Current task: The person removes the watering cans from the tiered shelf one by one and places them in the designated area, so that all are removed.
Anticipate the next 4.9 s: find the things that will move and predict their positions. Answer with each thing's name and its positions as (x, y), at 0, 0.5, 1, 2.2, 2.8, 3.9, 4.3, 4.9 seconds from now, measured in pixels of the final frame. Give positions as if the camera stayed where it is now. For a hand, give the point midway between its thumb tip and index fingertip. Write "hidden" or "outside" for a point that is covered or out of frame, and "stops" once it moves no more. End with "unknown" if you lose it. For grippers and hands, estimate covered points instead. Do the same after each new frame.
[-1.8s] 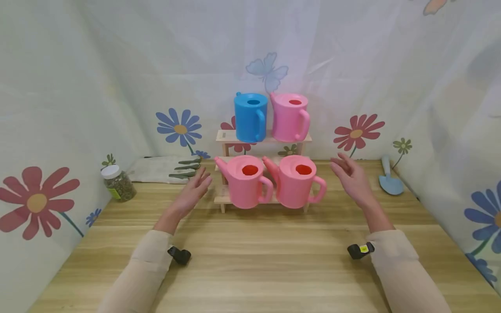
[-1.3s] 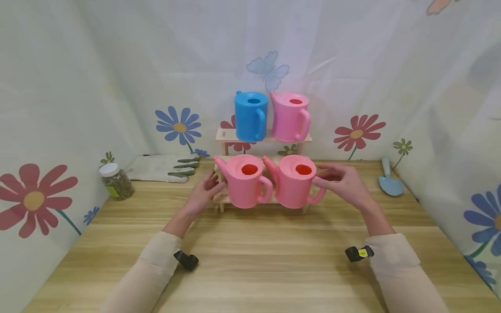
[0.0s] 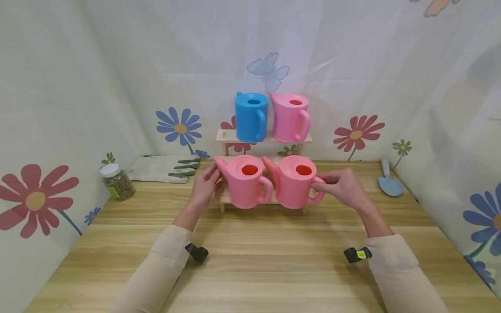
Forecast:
coral pink watering can: (295, 183) (296, 182) (301, 180) (355, 151) (340, 163) (322, 165) (319, 163) (320, 162)
right hand: (305, 182) (305, 184) (312, 174) (372, 148) (343, 162) (321, 166) (318, 163) (322, 161)

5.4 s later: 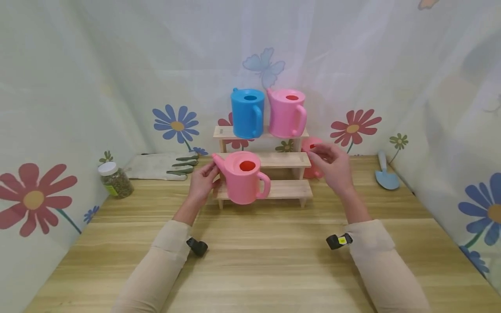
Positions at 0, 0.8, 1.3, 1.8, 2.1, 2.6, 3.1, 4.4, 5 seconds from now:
coral pink watering can: (243, 178) (242, 178) (244, 179) (246, 181) (246, 181) (249, 178) (264, 167) (362, 129) (349, 157)
right hand: (303, 151) (255, 177) (257, 174) (257, 176) (257, 176) (261, 173) (279, 159) (369, 130) (351, 154)

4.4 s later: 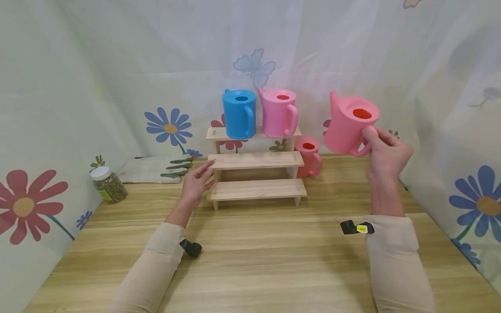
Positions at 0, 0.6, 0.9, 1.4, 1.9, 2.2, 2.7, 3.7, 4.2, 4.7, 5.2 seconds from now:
coral pink watering can: (350, 126) (339, 154) (335, 159) (331, 157) stops
light pink watering can: (279, 113) (279, 113) (279, 113) (279, 113) (279, 113) (279, 113) (279, 113) (277, 113) (278, 113) (281, 114) (296, 129)
right hand: (359, 127) (344, 151) (338, 157) (335, 157) (334, 157) (336, 155) (330, 143) (281, 110) (285, 107) (288, 110) (305, 128)

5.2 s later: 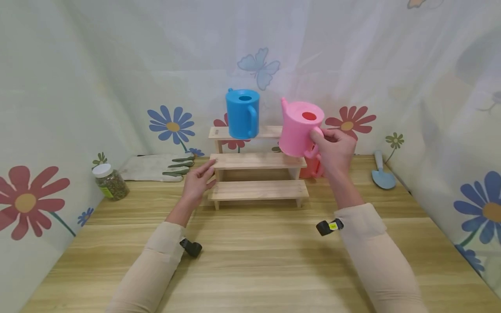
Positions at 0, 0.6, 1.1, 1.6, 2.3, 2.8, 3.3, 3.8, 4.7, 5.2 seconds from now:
light pink watering can: (301, 130) (321, 149) (331, 156) (331, 167) (327, 182) (322, 183) (321, 181) (320, 180) stops
right hand: (309, 129) (329, 152) (342, 159) (341, 167) (336, 188) (330, 187) (327, 184) (327, 185) (336, 163) (314, 168)

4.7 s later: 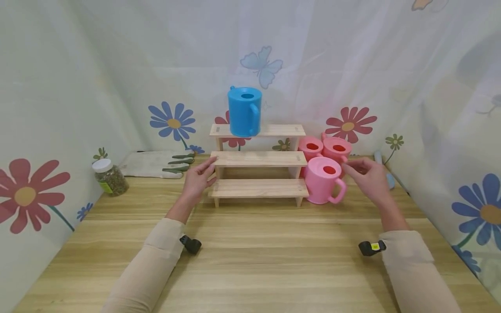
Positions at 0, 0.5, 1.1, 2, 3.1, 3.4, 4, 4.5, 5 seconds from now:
blue watering can: (245, 111) (245, 111) (245, 111) (245, 111) (245, 112) (248, 113) (256, 115) (315, 137) (347, 147)
right hand: (337, 163) (315, 167) (295, 172) (261, 124) (250, 106) (256, 106) (266, 113) (323, 140) (358, 147)

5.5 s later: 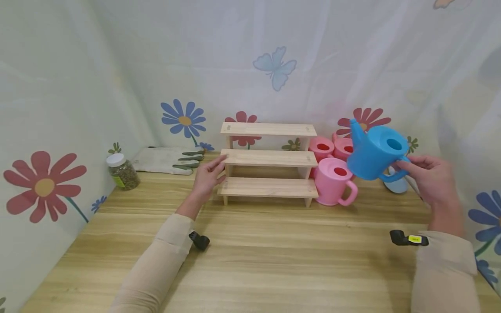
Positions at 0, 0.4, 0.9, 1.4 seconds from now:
blue watering can: (377, 154) (381, 162) (377, 175) (370, 183)
right hand: (388, 159) (390, 168) (390, 184) (380, 192)

